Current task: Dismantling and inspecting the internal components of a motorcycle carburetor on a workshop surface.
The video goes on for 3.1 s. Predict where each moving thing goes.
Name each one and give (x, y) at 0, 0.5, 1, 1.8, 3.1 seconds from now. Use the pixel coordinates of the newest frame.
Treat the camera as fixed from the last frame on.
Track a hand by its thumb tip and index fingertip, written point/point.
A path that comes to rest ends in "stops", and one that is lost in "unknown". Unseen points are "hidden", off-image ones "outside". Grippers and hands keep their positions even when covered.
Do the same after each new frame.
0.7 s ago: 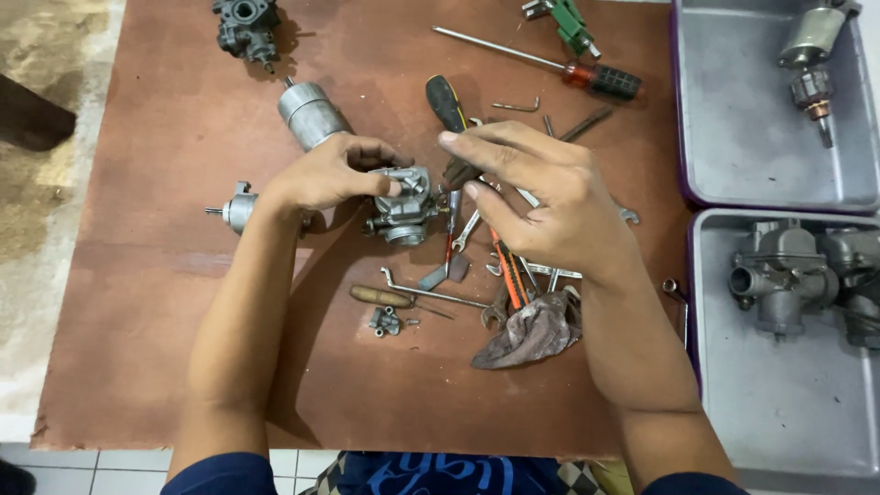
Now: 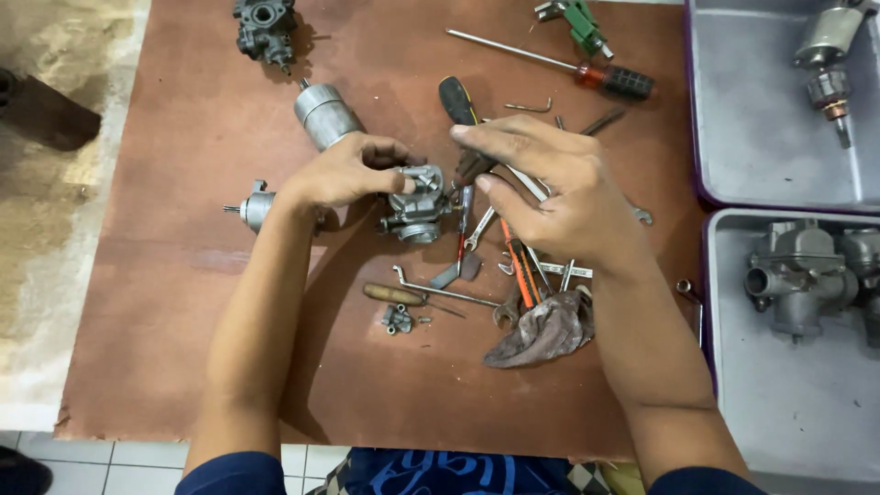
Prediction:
short brown-handled screwdriver: (472, 166) (473, 169) (470, 166) (460, 169) (443, 137)
silver carburetor body: (417, 205) (418, 205) (417, 205) (419, 208) (409, 184)
right hand: (491, 182)/(462, 131) (492, 183)/(465, 134) (481, 184)/(460, 133) (464, 178)/(452, 145) (441, 162)/(437, 109)

